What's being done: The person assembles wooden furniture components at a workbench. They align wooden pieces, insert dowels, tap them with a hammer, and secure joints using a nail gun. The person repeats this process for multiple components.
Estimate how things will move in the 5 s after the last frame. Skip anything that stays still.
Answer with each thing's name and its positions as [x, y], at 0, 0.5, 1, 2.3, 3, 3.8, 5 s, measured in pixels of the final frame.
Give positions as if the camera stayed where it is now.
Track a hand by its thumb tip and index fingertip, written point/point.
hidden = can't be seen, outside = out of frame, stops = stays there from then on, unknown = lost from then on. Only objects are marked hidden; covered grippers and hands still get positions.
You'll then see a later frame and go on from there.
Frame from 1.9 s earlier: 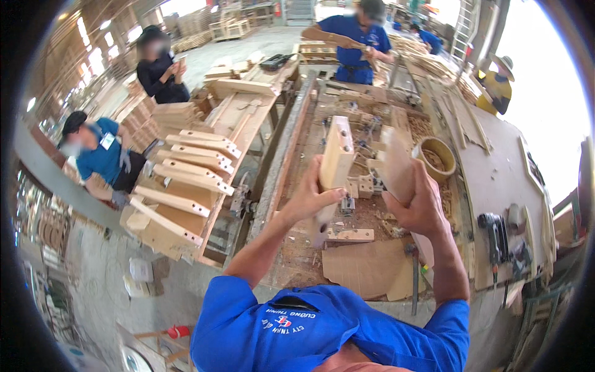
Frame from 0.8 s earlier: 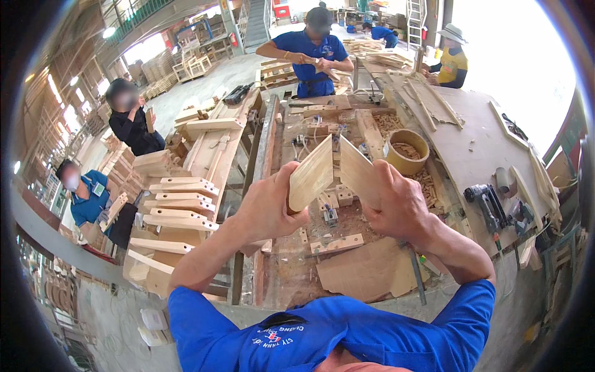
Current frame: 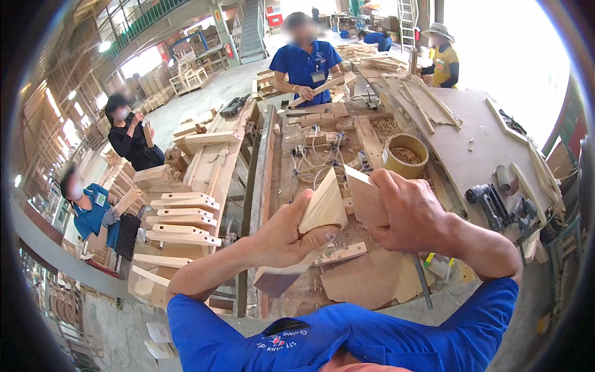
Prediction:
long mitered wooden piece: [307, 232] [314, 218] [344, 208] [360, 216] [335, 198] [339, 238] [341, 246]
short mitered wooden piece: [368, 200] [374, 200] [402, 237] [405, 244] [378, 235] [378, 192] [374, 193]
hammer: [421, 274] [421, 274] [415, 247] [469, 203] [418, 273] [429, 268] [429, 268]
left hand: [333, 233]/[326, 209] [347, 216]/[334, 194] [327, 224]/[322, 201] [336, 234]/[340, 205] [319, 204]/[320, 183] [312, 252]/[315, 233] [292, 262]/[301, 250]
right hand: [373, 223]/[374, 184] [369, 216]/[380, 184] [407, 254]/[420, 242] [474, 224]/[476, 210] [396, 255]/[402, 242] [363, 227]/[358, 236] [371, 221]/[391, 198]

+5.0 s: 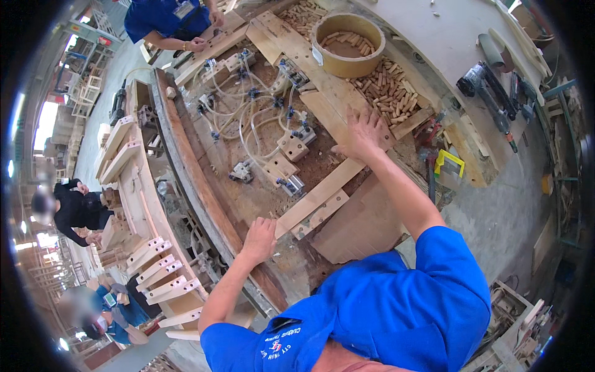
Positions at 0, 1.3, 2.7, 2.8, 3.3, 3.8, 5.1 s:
hammer: [430, 179] [430, 179] [431, 178] [429, 178] [431, 139] [379, 155] [376, 155]
left hand: [274, 241]/[275, 222] [242, 168]/[240, 166] [319, 214]/[302, 202] [320, 216]/[302, 203] stops
right hand: [338, 146]/[352, 105] [341, 141]/[358, 99] [426, 177]/[435, 171] [427, 169]/[425, 169] [436, 146]/[428, 152] [379, 153]/[382, 153] [375, 153]/[380, 156]

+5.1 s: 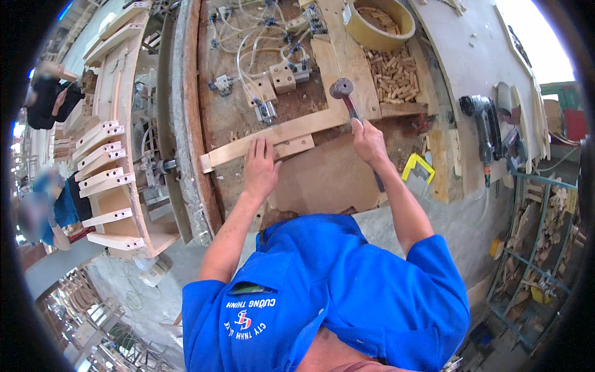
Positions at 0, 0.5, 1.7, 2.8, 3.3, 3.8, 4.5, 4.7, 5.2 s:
long mitered wooden piece: [276, 135] [277, 134] [276, 135] [276, 135] [276, 135] [276, 135] [281, 131] [282, 130] [292, 115]
short mitered wooden piece: [328, 73] [328, 73] [328, 73] [328, 73] [328, 73] [328, 73] [332, 76] [332, 75] [354, 49]
hammer: [356, 121] [370, 136] [387, 162] stops
pneumatic nail gun: [482, 125] [482, 125] [463, 133] [366, 127] [492, 123] [485, 121] [488, 128] stops
left hand: [280, 161]/[269, 138] [278, 164]/[268, 140] [356, 166]/[355, 156] [349, 134]/[363, 136] [271, 113]/[268, 110] [218, 82]/[216, 86] [248, 132]/[241, 138] [254, 130]/[247, 135] [248, 117]/[244, 134]
right hand: [356, 118]/[359, 125] [367, 140]/[371, 145] [456, 137]/[457, 132] [359, 130]/[360, 124] [485, 129]/[494, 113] [479, 127]/[489, 111] [406, 182]/[417, 170] [398, 176]/[406, 165] [371, 170]/[377, 158]

